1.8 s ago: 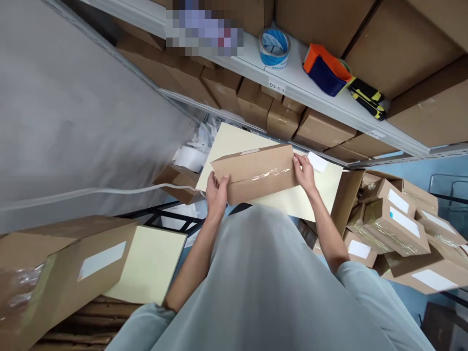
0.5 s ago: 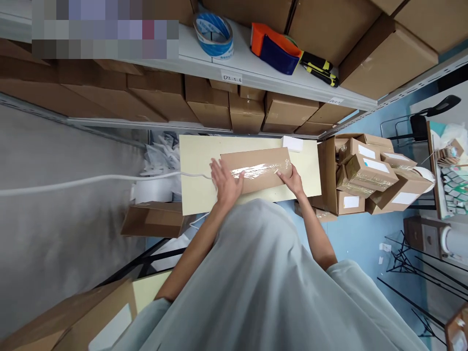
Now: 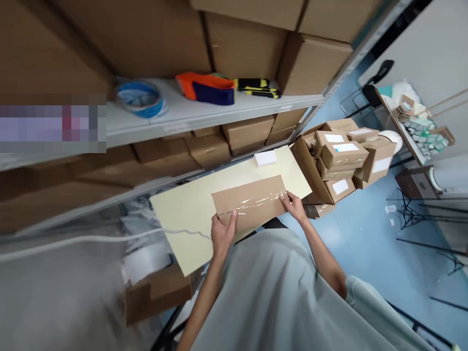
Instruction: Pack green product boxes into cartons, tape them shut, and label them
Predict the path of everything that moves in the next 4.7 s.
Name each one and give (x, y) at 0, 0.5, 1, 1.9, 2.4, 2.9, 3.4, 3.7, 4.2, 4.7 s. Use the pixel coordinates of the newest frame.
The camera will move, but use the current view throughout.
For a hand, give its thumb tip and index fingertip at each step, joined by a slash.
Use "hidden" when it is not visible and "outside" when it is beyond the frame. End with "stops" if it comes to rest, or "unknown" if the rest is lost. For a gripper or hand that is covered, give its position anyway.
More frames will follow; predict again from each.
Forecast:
small taped brown carton: (250, 203) (287, 211) (312, 238) (315, 219) stops
left hand: (233, 212)/(223, 213) (299, 200)/(291, 192) (344, 214)/(338, 221) (348, 226)/(342, 227) (322, 203)/(322, 203) (256, 293)/(254, 292) outside outside outside outside
right hand: (280, 196)/(278, 192) (356, 209)/(351, 211) (384, 221)/(379, 224) (364, 219)/(363, 219) (349, 203)/(342, 201) (290, 238)/(282, 229) outside outside outside outside

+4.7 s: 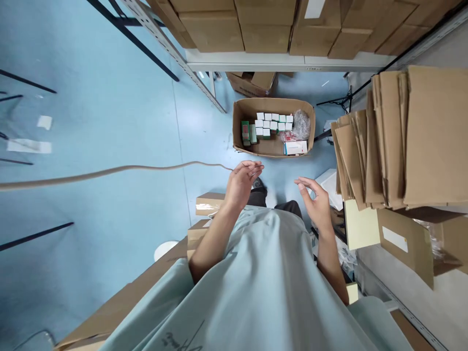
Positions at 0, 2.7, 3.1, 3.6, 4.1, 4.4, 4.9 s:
green product box with pink picture: hidden (260, 140) (265, 135) (287, 147) (353, 267) (359, 339) outside
left hand: (253, 166)/(252, 167) (258, 142)/(258, 145) (257, 135)/(256, 139) (272, 140)/(272, 140) (357, 253)/(356, 228) (383, 337)/(381, 312) outside

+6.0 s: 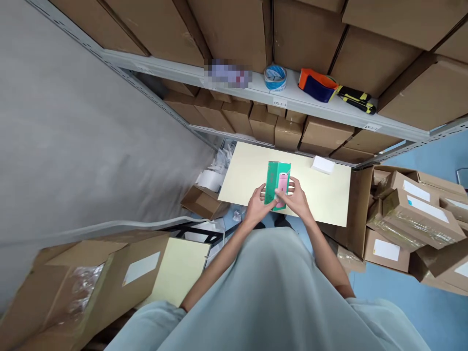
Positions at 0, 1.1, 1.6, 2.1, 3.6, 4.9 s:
green product box with pink picture: (278, 184) (275, 169) (271, 172) (281, 173) (274, 167) (270, 175)
left hand: (279, 200)/(268, 185) (262, 177)/(258, 170) (260, 183)/(261, 178) (251, 176)/(254, 180) (267, 185)/(259, 172) (257, 191)/(258, 175)
right hand: (277, 190)/(287, 178) (273, 165)/(286, 158) (268, 168)/(280, 159) (278, 172)/(288, 162) (267, 167)/(284, 157) (262, 185)/(270, 164)

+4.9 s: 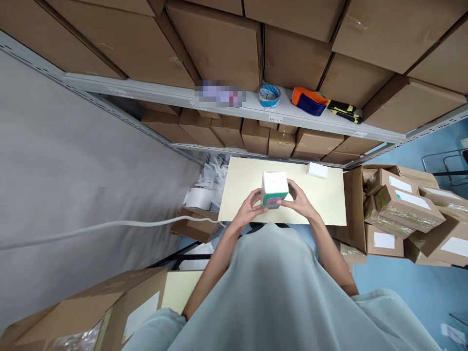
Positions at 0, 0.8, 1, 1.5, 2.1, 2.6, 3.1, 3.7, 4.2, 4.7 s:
green product box with pink picture: (275, 189) (276, 188) (278, 193) (248, 185) (235, 177) (239, 170) stops
left hand: (269, 208)/(265, 191) (260, 206)/(252, 185) (263, 210)/(259, 201) (230, 197)/(240, 200) (224, 183)/(225, 186) (214, 187)/(213, 189) (154, 324)/(163, 318) outside outside outside
right hand: (277, 203)/(278, 180) (284, 196)/(278, 182) (283, 196)/(274, 181) (255, 192)/(255, 181) (231, 188)/(236, 181) (231, 195)/(237, 187) (219, 252)/(215, 243) outside outside unknown

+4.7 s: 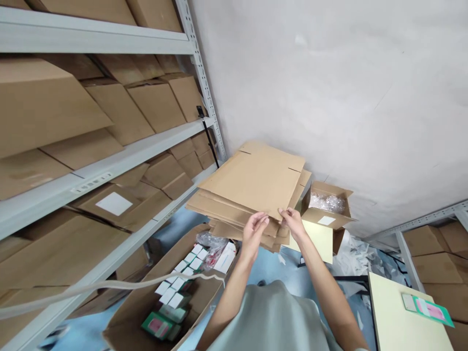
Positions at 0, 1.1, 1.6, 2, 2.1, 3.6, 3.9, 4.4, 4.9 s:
long foldable brown carton: (254, 178) (382, 270) outside outside outside outside outside outside outside
left hand: (266, 219)/(262, 214) (385, 275)/(370, 264) outside/(466, 314) outside outside outside outside outside outside
right hand: (279, 208)/(283, 215) outside outside outside outside unknown

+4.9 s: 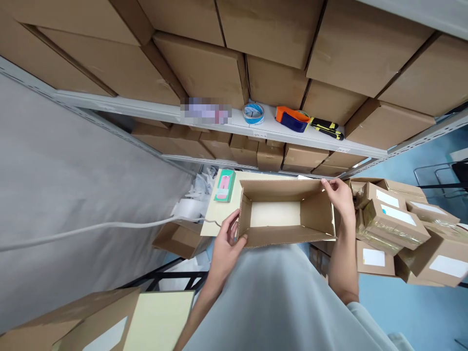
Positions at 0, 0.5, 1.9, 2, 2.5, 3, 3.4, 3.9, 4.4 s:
long foldable brown carton: (285, 212) (283, 209) (283, 212) (288, 213) (267, 211) (274, 213) (276, 210) (279, 216) (279, 216)
left hand: (245, 231)/(237, 210) (261, 238)/(259, 216) (261, 202)/(247, 184) (264, 202)/(251, 184) (245, 199)/(233, 183) (253, 200)/(241, 184) (254, 199)/(241, 182) (265, 180)/(256, 158) (287, 130)/(284, 113)
right hand: (322, 178)/(327, 188) (319, 179)/(320, 183) (316, 206)/(315, 197) (320, 206)/(319, 197) (303, 206)/(304, 197) (311, 211)/(312, 201) (309, 205)/(310, 195) (305, 183)/(307, 170) (288, 119)/(295, 115)

